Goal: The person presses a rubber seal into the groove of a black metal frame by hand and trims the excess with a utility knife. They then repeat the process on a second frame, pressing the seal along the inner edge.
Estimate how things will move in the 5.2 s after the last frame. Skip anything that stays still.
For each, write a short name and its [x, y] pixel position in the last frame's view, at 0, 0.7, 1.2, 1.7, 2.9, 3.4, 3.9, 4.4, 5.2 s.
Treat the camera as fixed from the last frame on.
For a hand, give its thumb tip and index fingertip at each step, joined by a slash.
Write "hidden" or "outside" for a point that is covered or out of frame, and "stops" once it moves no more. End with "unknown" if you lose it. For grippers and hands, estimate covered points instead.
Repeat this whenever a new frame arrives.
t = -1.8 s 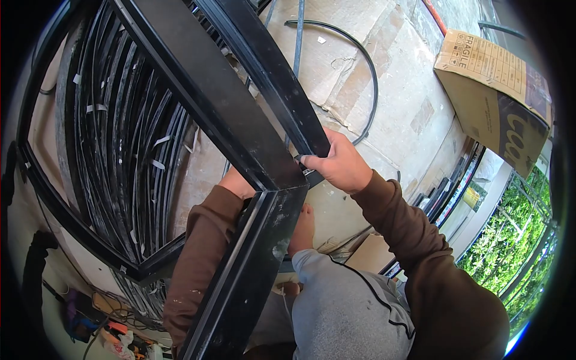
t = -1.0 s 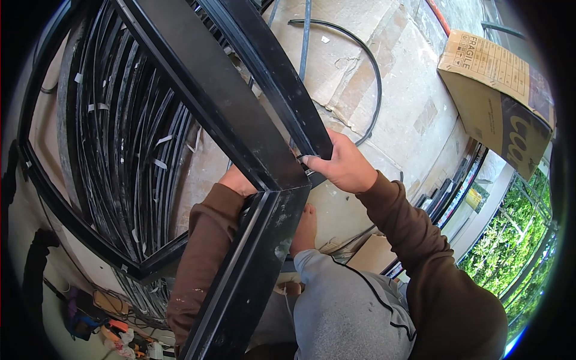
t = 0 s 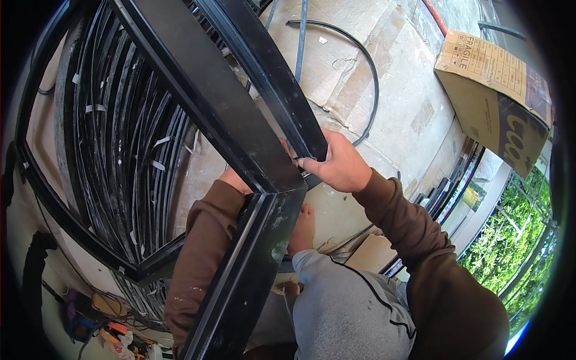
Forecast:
left hand: [293, 162]/[285, 162] [280, 173]/[283, 161] [285, 174]/[281, 168] [275, 169]/[278, 163] [269, 171]/[272, 161] [273, 170]/[270, 165] [291, 160]/[277, 160] [289, 172]/[287, 164] [294, 168]/[286, 166]
right hand: [304, 161]/[305, 145] [304, 164]/[298, 142] [305, 164]/[296, 137] [306, 166]/[297, 136] [298, 148]/[296, 138] [308, 163]/[304, 145] [307, 166]/[299, 138] [306, 164]/[298, 142] [303, 162]/[297, 143]

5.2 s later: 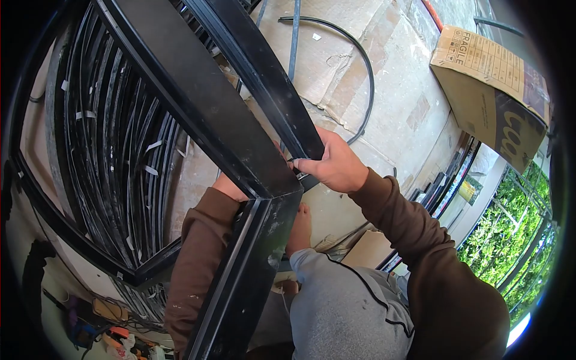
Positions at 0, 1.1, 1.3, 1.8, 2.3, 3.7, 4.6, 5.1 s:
black rubber seal strip: [292, 56] [293, 56] [297, 56] [293, 58] [288, 55] [289, 60] [256, 150] [260, 155]
black metal window frame: [234, 142] [234, 142] [234, 142] [234, 143] [233, 141] [233, 139] [229, 161] [225, 161]
left hand: [289, 169]/[281, 166] [290, 165]/[276, 170] [292, 165]/[276, 170] [271, 175]/[272, 169] [269, 173]/[266, 169] [261, 181]/[262, 166] [300, 204]/[290, 206] [259, 190]/[253, 191]
right hand: [298, 163]/[291, 143] [302, 161]/[289, 141] [301, 161]/[288, 143] [302, 164]/[291, 136] [297, 164]/[294, 142] [295, 164]/[293, 144] [301, 160]/[304, 149] [302, 159]/[306, 147]

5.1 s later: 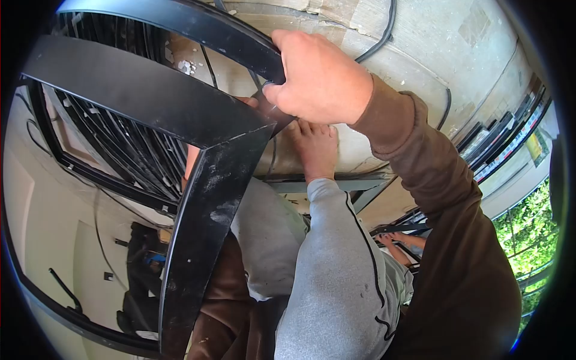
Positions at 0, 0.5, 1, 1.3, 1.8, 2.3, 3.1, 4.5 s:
black rubber seal strip: [256, 80] outside [249, 3] [251, 12] outside outside outside outside
black metal window frame: [189, 110] [179, 101] [174, 98] [176, 105] [162, 121] [176, 95] [172, 102] [179, 91]
left hand: [257, 118]/[256, 118] [253, 97]/[251, 95] [250, 100]/[248, 96] [247, 104]/[244, 100] [253, 100]/[248, 94] [223, 108]/[227, 99] [212, 114]/[210, 96] [233, 96]/[236, 81]
right hand: [275, 85]/[286, 66] [267, 75]/[281, 56] [267, 83]/[277, 61] [252, 98]/[265, 66] [222, 83]/[181, 37] [252, 87]/[253, 43] [239, 68]/[242, 59] [253, 94]/[248, 53]

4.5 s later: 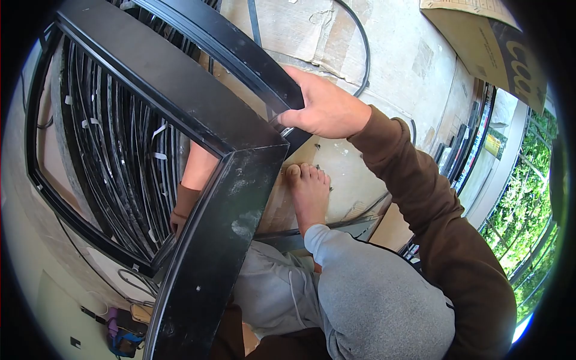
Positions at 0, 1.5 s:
left hand: [250, 129]/[251, 118] [273, 120]/[270, 122]
right hand: [282, 117]/[274, 87] [285, 118]/[288, 103]

